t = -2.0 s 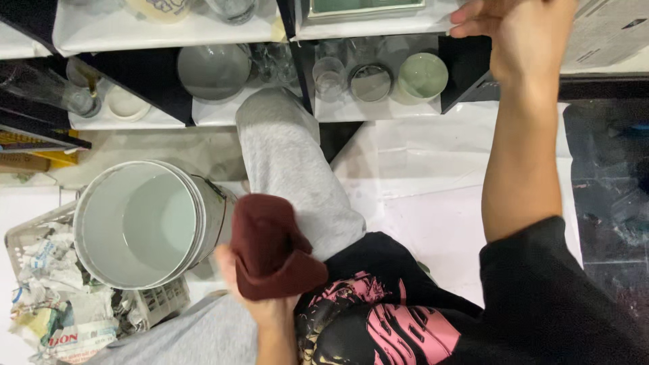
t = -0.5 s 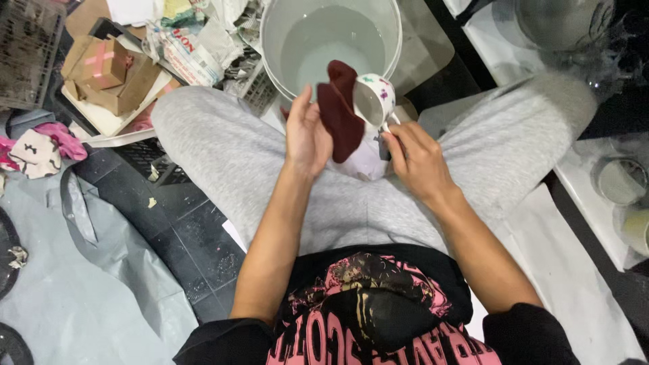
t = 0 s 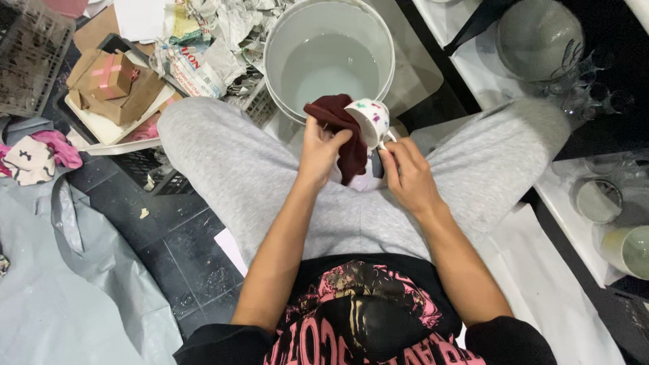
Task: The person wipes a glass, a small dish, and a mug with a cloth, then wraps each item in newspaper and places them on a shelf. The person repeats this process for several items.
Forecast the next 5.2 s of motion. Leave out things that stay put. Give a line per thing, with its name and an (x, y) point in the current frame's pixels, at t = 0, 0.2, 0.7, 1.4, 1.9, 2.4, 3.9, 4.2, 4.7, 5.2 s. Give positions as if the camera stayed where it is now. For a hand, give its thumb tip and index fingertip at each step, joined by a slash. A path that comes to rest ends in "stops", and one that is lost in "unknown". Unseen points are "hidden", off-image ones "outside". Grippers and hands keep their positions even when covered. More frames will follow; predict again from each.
maroon cloth: (341, 132) (340, 124) (345, 126) (354, 132) (361, 149) (348, 154) (516, 245) (484, 223) (477, 246) (473, 233)
white mug with colorful pattern: (369, 121) (365, 123) (369, 127) (369, 138) (378, 156) (366, 153) hidden hidden hidden hidden
left hand: (351, 133)/(335, 100) (360, 132)/(341, 99) (354, 150)/(352, 102) (364, 131)/(369, 112) (374, 153)/(379, 133) (360, 140)/(362, 131) (519, 263)/(531, 236) (487, 235)/(491, 210) (488, 261)/(493, 234) (482, 246)/(484, 223)
right hand: (383, 151)/(386, 146) (378, 159)/(379, 154) (383, 154)/(385, 150) (381, 164)/(386, 162) (387, 138)/(389, 142) (375, 119)/(375, 131) outside outside outside outside

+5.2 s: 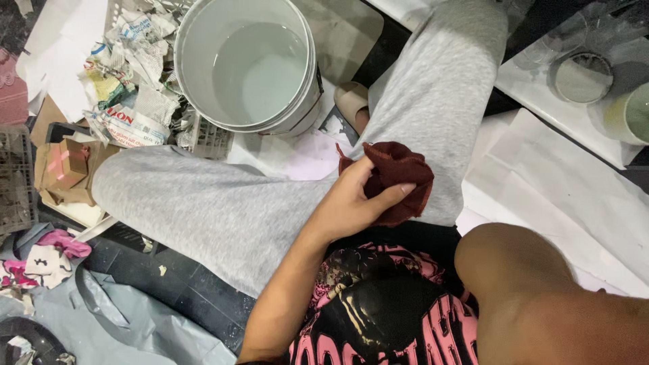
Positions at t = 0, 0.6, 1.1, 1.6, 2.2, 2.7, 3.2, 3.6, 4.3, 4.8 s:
maroon cloth: (396, 180) (390, 174) (390, 181) (409, 173) (430, 203) hidden hidden hidden hidden hidden
newspaper sheet with red and blue headlines: (137, 120) (137, 120) (137, 120) (137, 120) (137, 120) (137, 120) (137, 120) (137, 120) (139, 161) (35, 148)
left hand: (406, 190)/(405, 164) (399, 185)/(394, 164) (393, 190)/(392, 168) (415, 189)/(418, 151) (437, 217)/(430, 178) (279, 202)/(275, 167) (233, 234)/(229, 194) (202, 209)/(198, 207) (129, 184)/(136, 204) outside/(54, 136)
right hand: outside (521, 355)/(617, 330) (611, 240)/outside outside (444, 281)/(484, 173) unknown

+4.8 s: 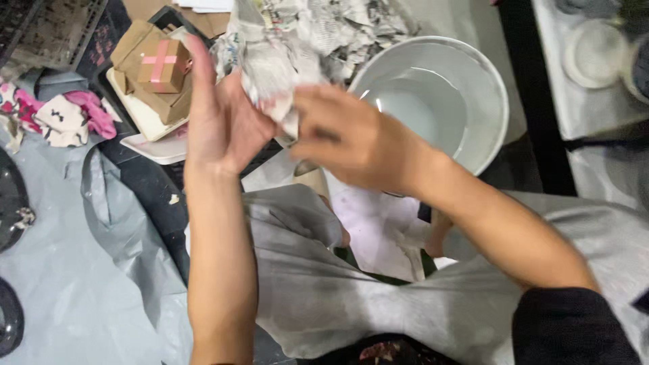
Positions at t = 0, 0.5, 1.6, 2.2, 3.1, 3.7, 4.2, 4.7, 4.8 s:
newspaper sheet with red and blue headlines: (276, 71) (427, 171) (509, 308) (521, 316) (510, 267) (531, 308) (541, 301) (548, 302) (548, 309)
left hand: (198, 46)/(282, 52) (403, 170)/(415, 140) (487, 300)/(493, 249) (504, 304)/(514, 247) (445, 299)/(434, 235) (434, 319)/(437, 267) (427, 300)/(431, 283) (430, 311)/(451, 301) (437, 318)/(452, 301)
right hand: (319, 148)/(303, 152) (441, 334)/(450, 308) (551, 311)/(561, 296) (636, 242)/outside (641, 335)/outside (467, 357)/(470, 343) (472, 356)/(482, 326) (475, 355)/(486, 332) (474, 354)/(484, 335)

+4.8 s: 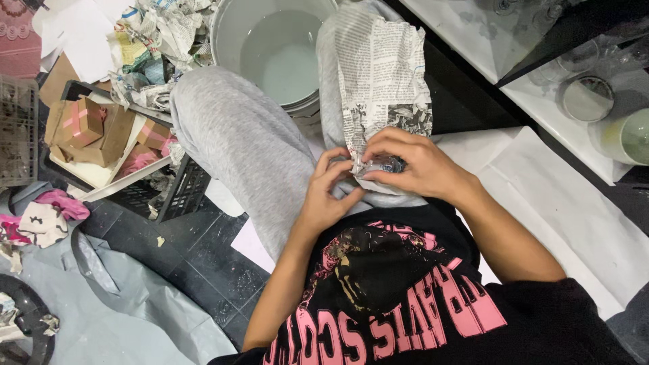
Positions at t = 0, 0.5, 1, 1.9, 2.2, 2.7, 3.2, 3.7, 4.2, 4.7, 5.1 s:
newspaper sheet with red and blue headlines: (383, 101) (378, 105) (395, 111) (401, 133) (398, 131) (393, 134) (385, 137) (376, 139) (382, 135) (374, 161) (383, 158)
left hand: (360, 191)/(357, 167) (359, 175)/(358, 166) (362, 168)/(364, 162) (371, 177)/(365, 148) (368, 166)/(363, 139) (364, 172)/(377, 155) (354, 166)/(367, 151) (362, 174)/(357, 151) (361, 174)/(351, 141) (351, 160)/(346, 156) (365, 178)/(355, 161)
right hand: (370, 180)/(365, 159) (406, 190)/(425, 122) (388, 166)/(391, 151) (394, 157)/(392, 145) (394, 159)/(390, 143) (392, 164)/(386, 153) (387, 174)/(387, 154) (391, 173)/(387, 157) (395, 168)/(393, 159) (391, 186)/(389, 154) (391, 173)/(394, 165)

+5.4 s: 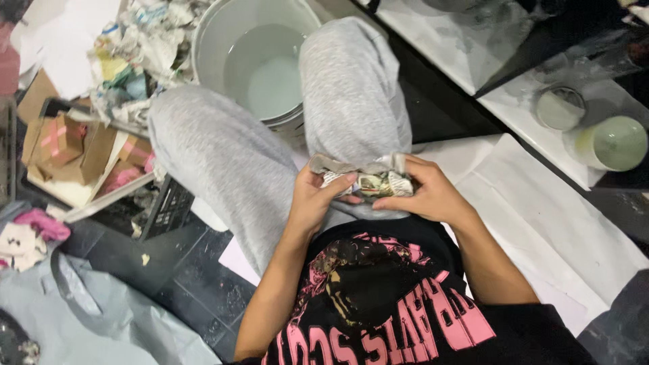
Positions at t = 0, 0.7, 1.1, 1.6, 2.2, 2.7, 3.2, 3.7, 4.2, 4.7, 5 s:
newspaper sheet with red and blue headlines: (365, 178) (431, 185) (487, 200) outside outside hidden hidden hidden hidden hidden hidden
left hand: (349, 176)/(342, 170) (431, 184)/(432, 174) (500, 189)/(493, 189) outside outside outside outside (383, 95)/(371, 100) (100, 107)/(80, 97) (100, 134)/(90, 128) (111, 121)/(100, 116)
right hand: (380, 203)/(380, 168) (449, 188)/(446, 170) (484, 223)/(503, 202) (592, 250)/outside outside outside unknown

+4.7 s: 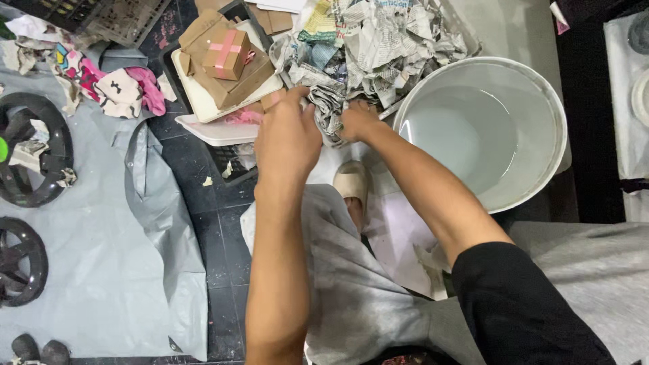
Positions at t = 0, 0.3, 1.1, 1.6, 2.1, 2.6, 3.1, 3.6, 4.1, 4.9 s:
crumpled newspaper with blue, yellow and green print: (383, 39) (380, 26) (338, 20) (460, 225) outside outside outside outside outside outside
left hand: (308, 108)/(302, 90) (330, 109)/(321, 89) (340, 72)/(320, 52) (386, 115)/(394, 71) (533, 285)/(563, 222) (517, 307)/(531, 271) outside/(578, 294) (525, 345)/(570, 283) (527, 331)/(564, 279) (540, 359)/(566, 319)
right hand: (340, 136)/(341, 120) (353, 79)/(357, 63) (378, 24)/outside (438, 187)/(424, 184) (583, 345)/(592, 350) outside outside outside outside outside

